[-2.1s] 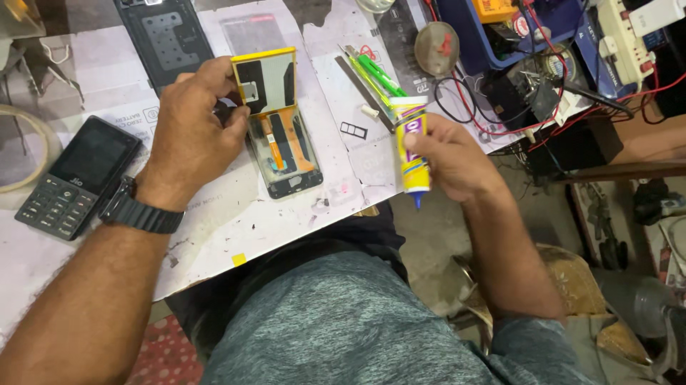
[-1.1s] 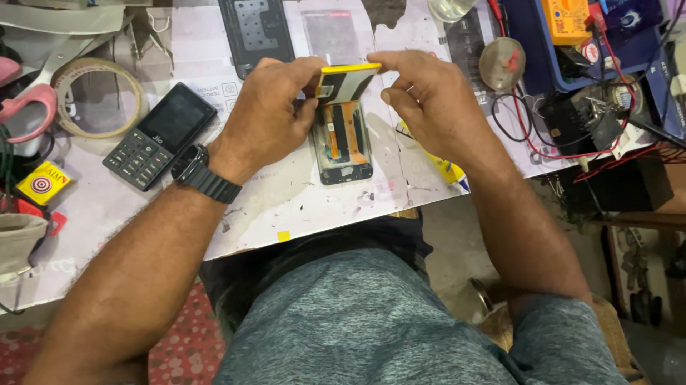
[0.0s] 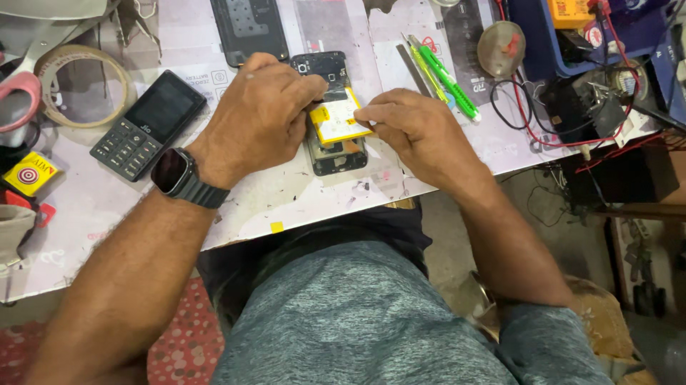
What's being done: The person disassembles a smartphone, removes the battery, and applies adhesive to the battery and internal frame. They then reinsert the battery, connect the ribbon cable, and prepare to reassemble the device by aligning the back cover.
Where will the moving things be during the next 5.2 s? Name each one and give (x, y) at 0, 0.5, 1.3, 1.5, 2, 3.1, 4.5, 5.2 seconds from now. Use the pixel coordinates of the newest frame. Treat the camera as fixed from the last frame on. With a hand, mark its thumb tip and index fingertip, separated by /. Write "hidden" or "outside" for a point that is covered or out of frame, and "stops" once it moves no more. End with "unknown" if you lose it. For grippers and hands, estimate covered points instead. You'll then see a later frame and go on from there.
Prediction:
left hand: (301, 106)/(320, 89) (334, 153)/(343, 100) (330, 147)/(339, 99) (331, 149)/(339, 100) (330, 154)/(338, 111) (328, 159)/(335, 119) (327, 164)/(331, 98) (294, 118)/(307, 104)
right hand: (376, 128)/(361, 114) (373, 129)/(360, 113) (354, 140)/(369, 114) (363, 134)/(370, 113) (373, 126)/(369, 106) (374, 128)/(357, 105) (351, 150)/(342, 118) (352, 142)/(351, 118)

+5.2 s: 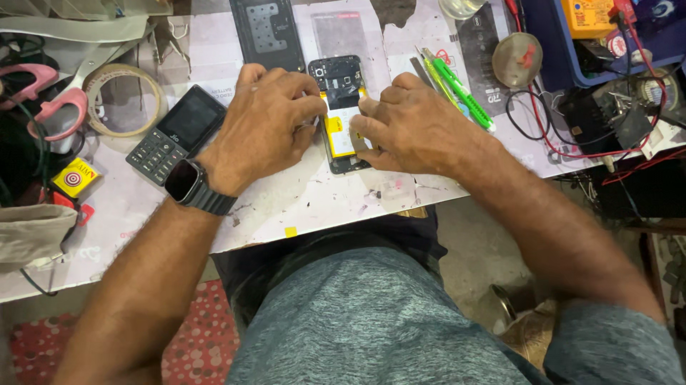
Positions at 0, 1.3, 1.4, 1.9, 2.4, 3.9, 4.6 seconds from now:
yellow-edged phone battery: (344, 126) (352, 135) (351, 134) (354, 132) (354, 127) (377, 121) (377, 121)
yellow T7000 glue tube: (456, 170) (456, 170) (456, 170) (456, 170) (456, 170) (643, 125) (626, 138)
left hand: (308, 126)/(320, 113) (324, 117)/(308, 120) (323, 120)/(309, 121) (323, 123)/(313, 124) (340, 125)/(310, 129) (440, 124)/(449, 119) (450, 105)/(456, 102)
right hand: (362, 149)/(361, 127) (372, 156)/(371, 135) (373, 155)/(373, 135) (379, 156)/(364, 137) (398, 112)/(393, 90) (560, 146)/(562, 118) (573, 138)/(560, 112)

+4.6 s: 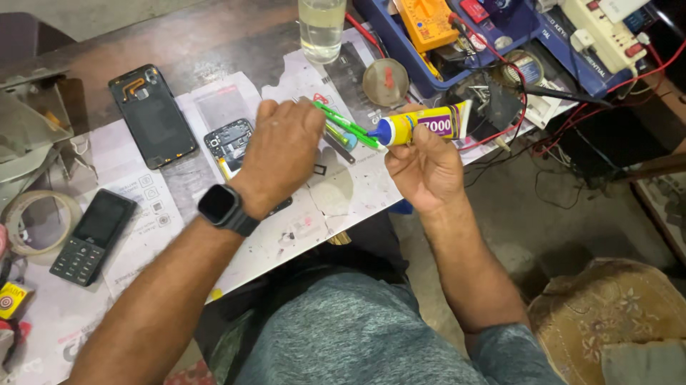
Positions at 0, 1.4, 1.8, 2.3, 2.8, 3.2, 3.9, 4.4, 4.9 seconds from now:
yellow T7000 glue tube: (426, 125) (244, 165) (249, 173) (240, 186) (229, 200) (235, 199) (228, 166) (165, 47) (172, 48)
small white glue cap: hidden (224, 197) (223, 185) (217, 225) (218, 239) (220, 239) (215, 198) (163, 129) (166, 127)
left hand: (314, 133)/(319, 129) (245, 199)/(243, 187) (216, 198)/(226, 200) (226, 229)/(221, 227) (228, 245)/(222, 241) (229, 243)/(222, 244) (221, 205)/(217, 205) (174, 134)/(176, 130) (174, 133)/(177, 133)
right hand: (426, 129)/(410, 109) (321, 148)/(294, 148) (341, 139)/(307, 146) (329, 155)/(298, 163) (310, 171)/(283, 176) (310, 172)/(283, 176) (297, 150)/(277, 145) (258, 77)/(240, 71) (254, 78)/(236, 76)

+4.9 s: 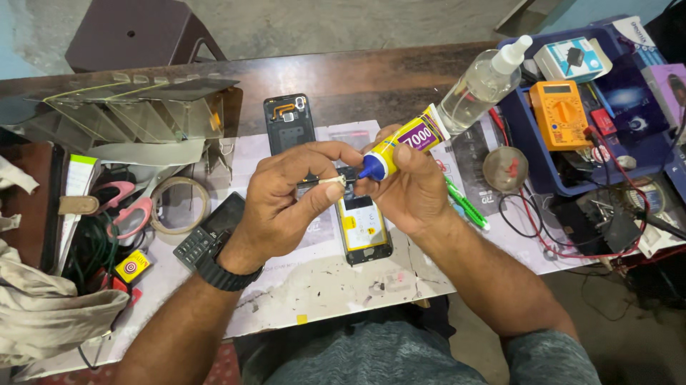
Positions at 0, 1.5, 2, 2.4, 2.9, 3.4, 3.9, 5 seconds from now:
yellow T7000 glue tube: (407, 143) (417, 174) (416, 159) (410, 149) (437, 117) (618, 92) (592, 131) (592, 131)
small white glue cap: (332, 181) (330, 176) (336, 164) (339, 163) (360, 177) hidden hidden hidden
left hand: (340, 189)/(336, 186) (342, 192)/(331, 169) (335, 167)/(333, 169) (337, 167)/(330, 167) (343, 184)/(327, 165) (341, 175)/(317, 176) (342, 234)/(316, 213) (349, 233)/(323, 218)
right hand: (403, 148)/(382, 140) (370, 183)/(388, 155) (378, 172)/(390, 141) (375, 159)/(376, 140) (389, 142)/(399, 117) (643, 94)/(663, 79) (377, 171)/(376, 151) (358, 172)/(358, 148)

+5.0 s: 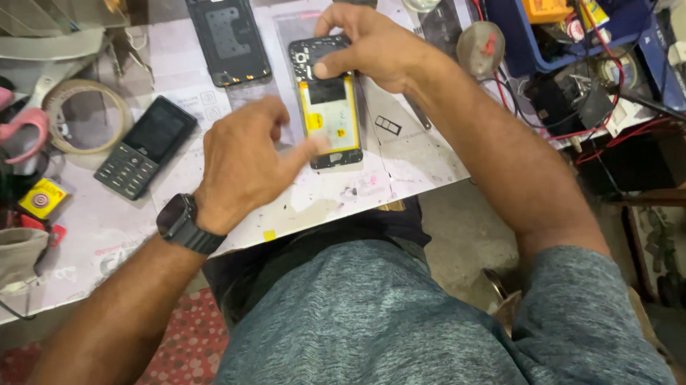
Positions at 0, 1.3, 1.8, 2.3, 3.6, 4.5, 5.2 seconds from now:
yellow-edged phone battery: (330, 114) (299, 107) (308, 118) (297, 117) (292, 103) (271, 107) (273, 106)
opened smartphone body: (327, 103) (298, 91) (307, 99) (298, 98) (288, 85) (270, 86) (273, 86)
left hand: (315, 143)/(282, 128) (300, 111)/(299, 85) (275, 86)/(295, 101) (277, 80)/(269, 112) (261, 80)/(308, 66) (229, 79)/(291, 73) (228, 77)/(291, 74)
right hand: (318, 70)/(315, 39) (344, 88)/(319, 98) (334, 91)/(332, 108) (323, 104)/(319, 108) (316, 135)/(305, 107) (274, 120)/(277, 116) (269, 118)/(272, 116)

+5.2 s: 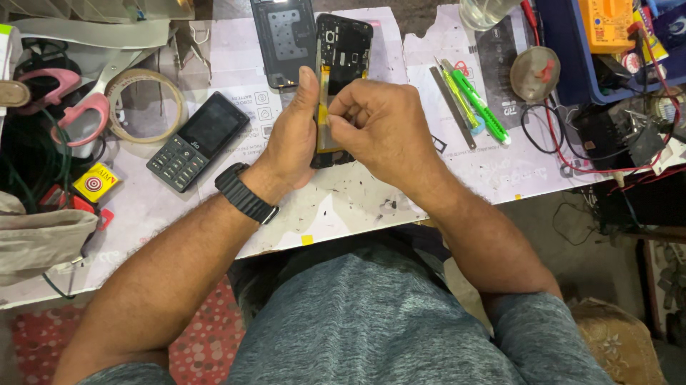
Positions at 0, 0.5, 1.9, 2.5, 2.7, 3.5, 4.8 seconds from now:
yellow-edged phone battery: (337, 107) (350, 114) (376, 135) (376, 154) (380, 159) (375, 143) (360, 122)
opened smartphone body: (341, 88) (349, 95) (376, 117) (374, 133) (377, 139) (373, 124) (358, 104)
left hand: (299, 73)/(354, 76) (328, 76)/(367, 80) (361, 115)/(373, 111) (360, 118)/(370, 109) (363, 122)/(373, 112) (362, 114)/(367, 108) (362, 114)/(366, 91)
right hand: (330, 118)/(333, 116) (355, 134)/(352, 117) (396, 112)/(384, 107) (387, 145)/(384, 117) (389, 150)/(387, 117) (386, 127)/(382, 112) (377, 147)/(372, 123)

